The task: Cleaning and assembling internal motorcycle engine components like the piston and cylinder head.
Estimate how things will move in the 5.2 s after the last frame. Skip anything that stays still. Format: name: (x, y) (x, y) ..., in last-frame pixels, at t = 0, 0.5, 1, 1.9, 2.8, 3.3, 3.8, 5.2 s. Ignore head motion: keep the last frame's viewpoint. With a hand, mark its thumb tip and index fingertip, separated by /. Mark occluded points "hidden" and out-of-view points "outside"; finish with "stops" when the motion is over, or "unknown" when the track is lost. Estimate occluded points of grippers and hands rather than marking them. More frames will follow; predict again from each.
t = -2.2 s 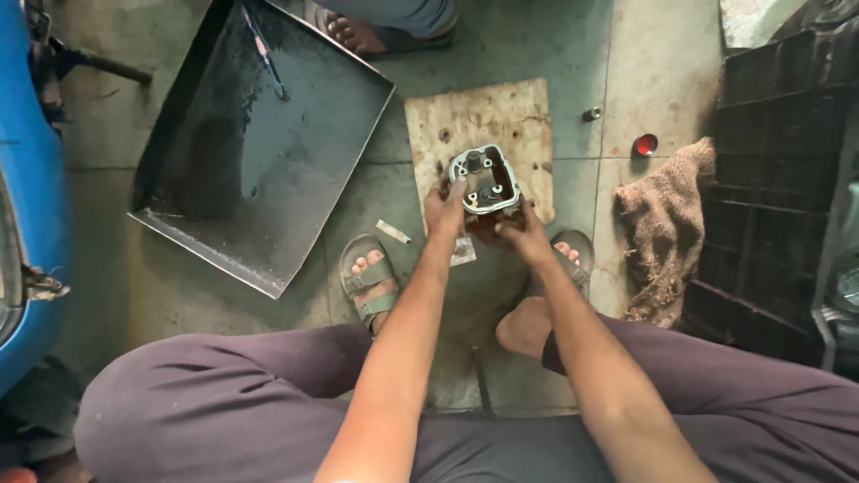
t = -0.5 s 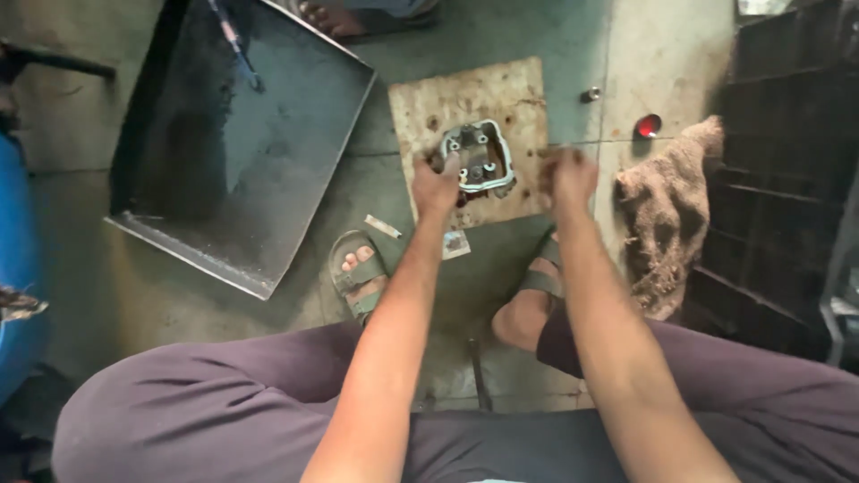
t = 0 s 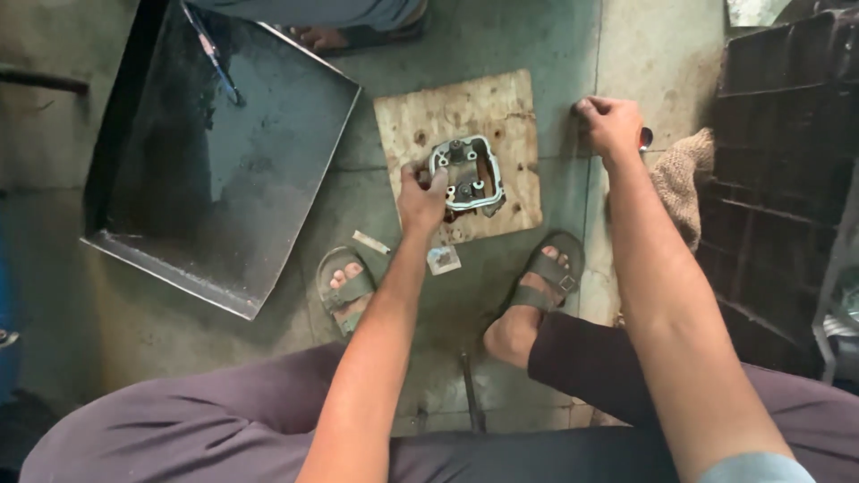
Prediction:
small valve spring: (578, 109) (564, 112) (461, 196) (461, 196) (472, 197) (472, 197) (470, 197) (468, 204)
left hand: (444, 170)/(423, 165) (441, 170)/(425, 167) (443, 171)/(426, 167) (446, 173)/(425, 165) (444, 173)/(425, 165) (450, 188)/(428, 167) (466, 198)/(449, 178) (464, 205)/(443, 192)
right hand: (582, 101)/(584, 98) (566, 111)/(565, 110) (475, 189)/(476, 190) (465, 195)/(471, 189) (491, 180)/(503, 166) (473, 194)/(483, 179) (471, 192)/(487, 177) (470, 199)/(494, 183)

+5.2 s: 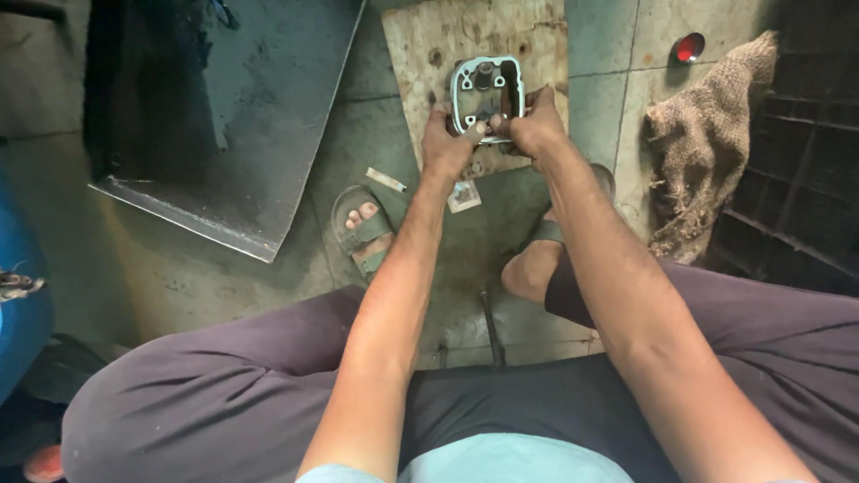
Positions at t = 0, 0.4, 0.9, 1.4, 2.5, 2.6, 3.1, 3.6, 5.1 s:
metal cylinder head: (487, 99) (488, 102) (488, 98) (492, 92) (492, 92) (491, 87) (494, 86) (494, 97) (389, 381)
small valve spring: (489, 126) (490, 128) (490, 124) (491, 117) (492, 117) (490, 112) (493, 109) (494, 115) hidden
left hand: (484, 128)/(460, 113) (482, 131)/(462, 114) (482, 125)/(463, 106) (485, 115)/(477, 95) (485, 113)/(479, 106) (482, 109)/(478, 104) (487, 106)/(472, 90) (469, 97)/(447, 88) (377, 394)/(339, 359)
right hand: (491, 120)/(520, 100) (492, 123)/(524, 105) (492, 119)/(524, 98) (493, 113)/(527, 85) (493, 115)/(522, 90) (494, 109)/(519, 88) (495, 103)/(528, 84) (557, 123)/(554, 123) (427, 444)/(417, 410)

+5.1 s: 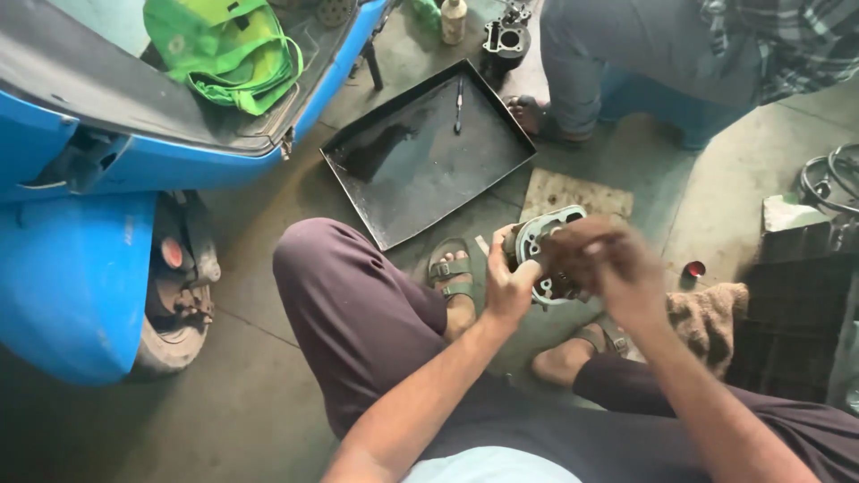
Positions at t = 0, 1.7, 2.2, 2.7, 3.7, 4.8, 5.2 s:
metal cylinder head: (548, 252) hidden (445, 235) (565, 248) (530, 282) (537, 258) (506, 215)
small valve spring: hidden hidden hidden (594, 279) (575, 307) (547, 253) (538, 237)
reddish-brown rag: (574, 258) (694, 313) (803, 391) (736, 302) (650, 279) (613, 250) (587, 261)
right hand: (588, 249)/(588, 232) (656, 352)/(703, 330) (835, 455)/(791, 389) (810, 338)/(758, 296) (643, 282)/(638, 263) (617, 227)/(613, 209) (603, 254)/(633, 198)

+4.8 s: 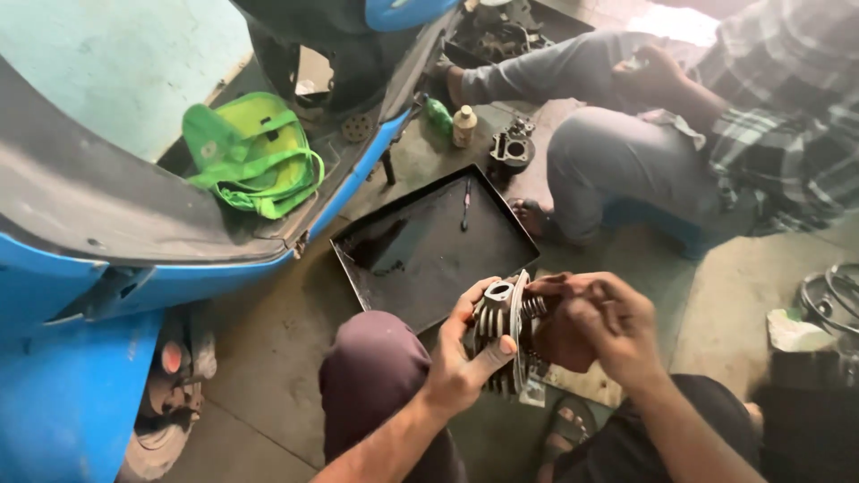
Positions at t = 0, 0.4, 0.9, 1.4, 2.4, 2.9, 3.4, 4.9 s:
metal cylinder head: (505, 330) (478, 290) (462, 298) (466, 296) (472, 296) (455, 287) (465, 283) hidden
small valve spring: (513, 326) (506, 311) (489, 310) (492, 307) (499, 311) (476, 296) (483, 295) hidden
reddish-brown rag: (570, 326) (548, 334) (518, 372) (526, 367) (517, 380) hidden hidden (482, 373)
left hand: (517, 343)/(503, 282) (443, 283)/(475, 265) (419, 294)/(452, 274) (425, 286)/(457, 272) (447, 298)/(464, 277) (423, 289)/(449, 269) (434, 282)/(457, 266) (474, 191)/(466, 177)
right hand: (573, 306)/(569, 290) (562, 329)/(585, 282) (523, 366)/(519, 333) (528, 359)/(554, 311) (518, 374)/(525, 299) (534, 369)/(526, 363) (530, 388)/(523, 376) (497, 400)/(499, 388)

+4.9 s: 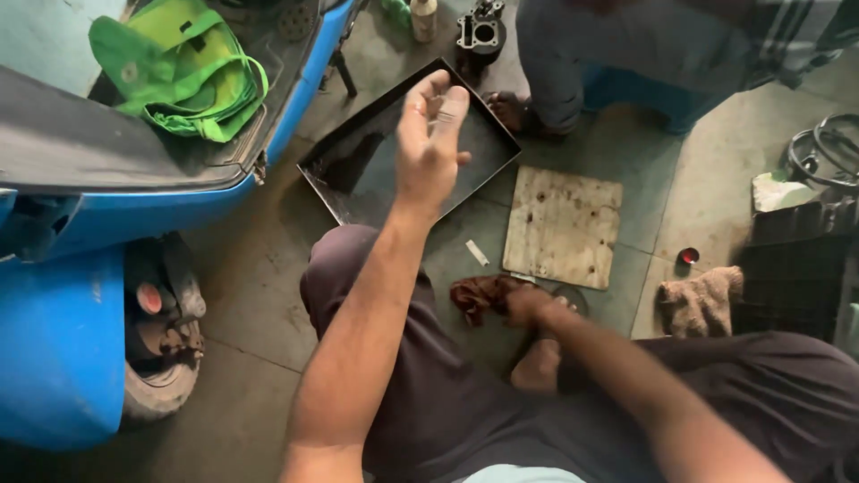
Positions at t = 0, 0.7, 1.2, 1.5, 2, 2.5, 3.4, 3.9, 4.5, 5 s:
reddish-brown rag: (483, 295) (567, 253) (582, 242) (451, 187) hidden hidden (387, 272) (390, 251) (374, 226) (349, 246)
black metal tray: (396, 154) (396, 154) (396, 154) (396, 154) (396, 145) (376, 157) (274, 231) (265, 225) (248, 232) (275, 204)
left hand: (456, 95)/(446, 78) (568, 239)/(558, 166) (582, 287)/(583, 216) (449, 144)/(441, 151) (337, 212)/(327, 235) (331, 240)/(333, 247) (351, 264)/(384, 257) (354, 248)/(398, 240) (338, 211)/(366, 217) (338, 222)/(335, 229)
right hand: (500, 321)/(501, 308) (607, 259)/(590, 210) (613, 227)/(571, 217) (547, 265)/(498, 269) (560, 254)/(545, 243) (556, 270)/(542, 260) (574, 286)/(560, 271) (568, 290)/(554, 273) (579, 297)/(572, 268) (571, 294)/(568, 286)

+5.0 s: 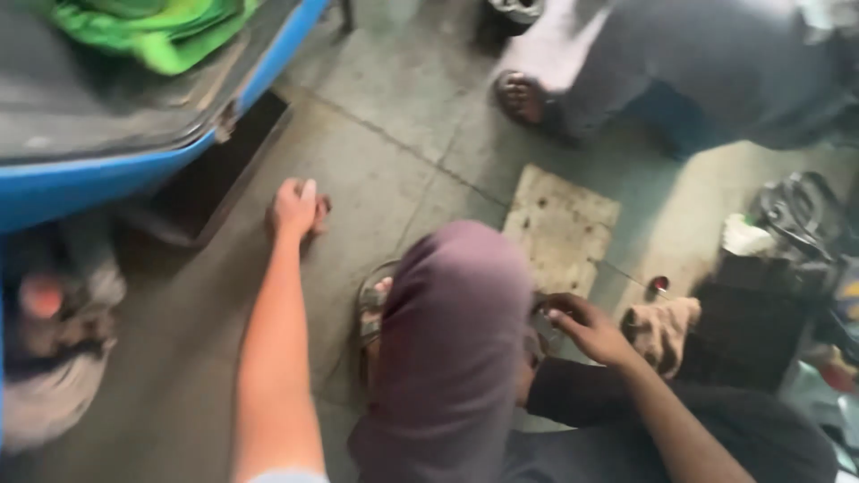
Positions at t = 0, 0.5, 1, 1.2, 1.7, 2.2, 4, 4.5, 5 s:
stained plywood board: (561, 231) (538, 225) (549, 234) (562, 224) (554, 219) (552, 223) outside outside outside
left hand: (311, 185)/(305, 191) (354, 314)/(353, 310) (317, 327)/(316, 319) (307, 289)/(311, 281) (283, 305)/(287, 297) (295, 334)/(289, 333) unknown
right hand: (552, 316)/(548, 305) (539, 268)/(583, 264) (544, 272)/(591, 281) (545, 266)/(597, 275) (562, 244)/(617, 244) (587, 220)/(604, 221) outside outside outside

